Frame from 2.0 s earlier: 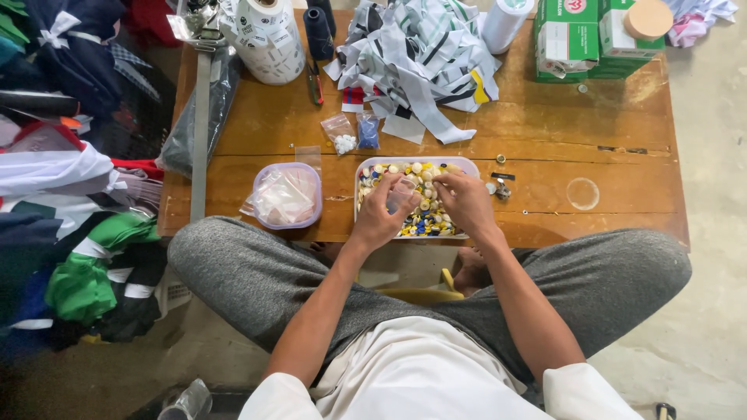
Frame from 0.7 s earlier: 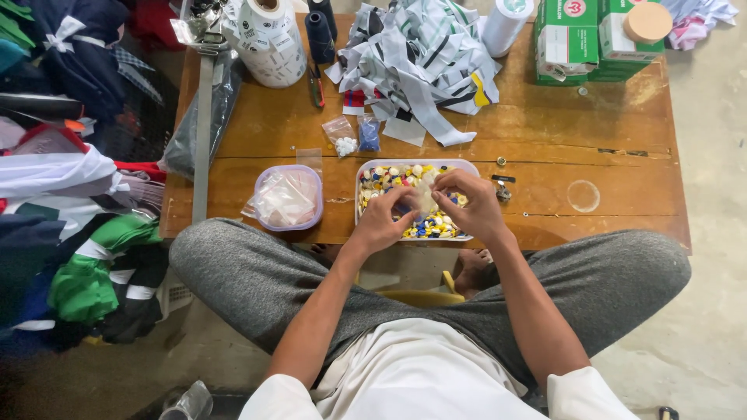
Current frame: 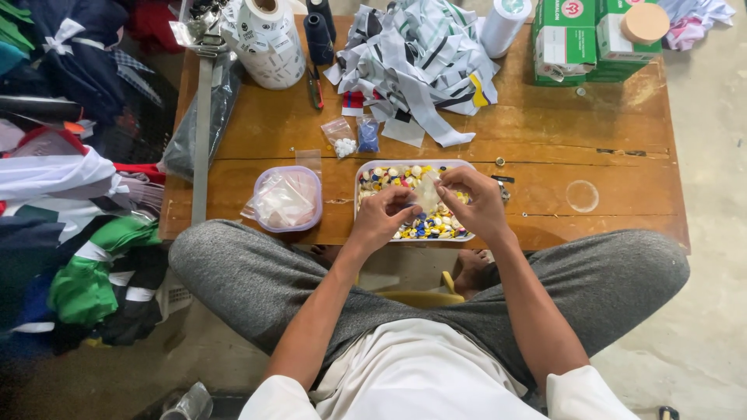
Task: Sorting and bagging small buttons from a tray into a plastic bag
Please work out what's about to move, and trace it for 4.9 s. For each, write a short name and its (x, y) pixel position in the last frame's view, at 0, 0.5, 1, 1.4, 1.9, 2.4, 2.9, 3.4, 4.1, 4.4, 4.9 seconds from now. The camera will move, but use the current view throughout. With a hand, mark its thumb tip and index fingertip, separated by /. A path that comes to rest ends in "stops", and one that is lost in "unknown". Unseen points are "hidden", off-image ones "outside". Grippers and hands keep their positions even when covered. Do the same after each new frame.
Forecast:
small clear plastic bag: (424, 195) (422, 194) (418, 199) (406, 203) (401, 199) (398, 199) (398, 198) (398, 199) (399, 198) (400, 197) (409, 204)
left hand: (421, 210)/(415, 197) (418, 206)/(416, 196) (428, 213)/(416, 185) (427, 213)/(416, 187) (422, 206)/(410, 185) (414, 196)/(407, 184) (414, 198)/(406, 186) (415, 200)/(406, 187) (417, 201)/(407, 186) (418, 201)/(408, 186) (425, 212)/(416, 194)
right hand: (436, 188)/(439, 185) (435, 189)/(438, 184) (428, 195)/(428, 191) (419, 198)/(414, 188) (417, 226)/(422, 206) (431, 192)/(429, 181) (436, 197)/(430, 174) (430, 206)/(425, 180) (423, 200)/(422, 191) (438, 182)/(433, 175) (427, 192)/(425, 184)

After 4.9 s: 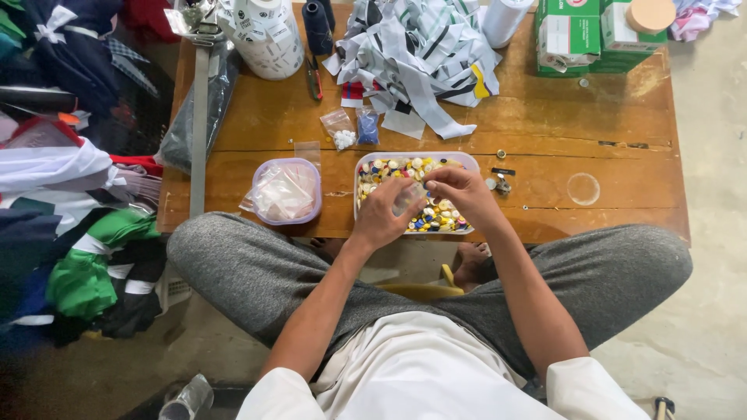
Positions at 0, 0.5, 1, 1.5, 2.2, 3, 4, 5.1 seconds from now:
left hand: (425, 204)/(416, 186) (422, 196)/(411, 179) (422, 196)/(409, 176) (419, 194)/(408, 174) (419, 193)/(407, 175) (420, 194)/(407, 175) (424, 198)/(412, 179) (428, 208)/(419, 184)
right hand: (427, 184)/(425, 176) (432, 186)/(435, 168) (430, 199)/(420, 184) (443, 179)/(433, 172) (442, 186)/(430, 166) (431, 196)/(425, 168) (440, 185)/(435, 179) (430, 195)/(430, 186)

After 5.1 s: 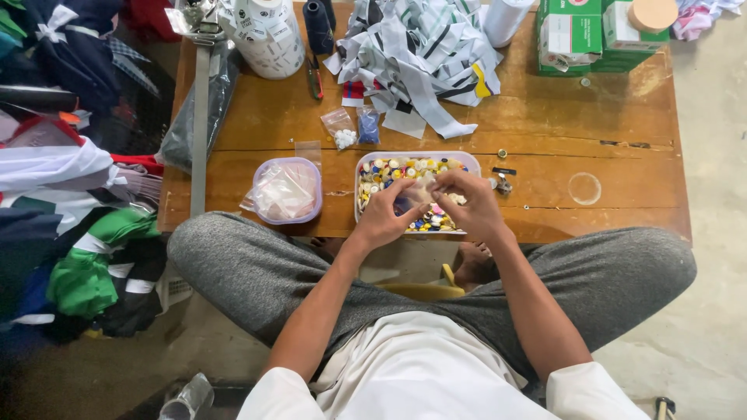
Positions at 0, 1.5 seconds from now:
small clear plastic bag: (414, 196) (428, 188)
right hand: (431, 194)/(431, 185) (445, 178)/(449, 171)

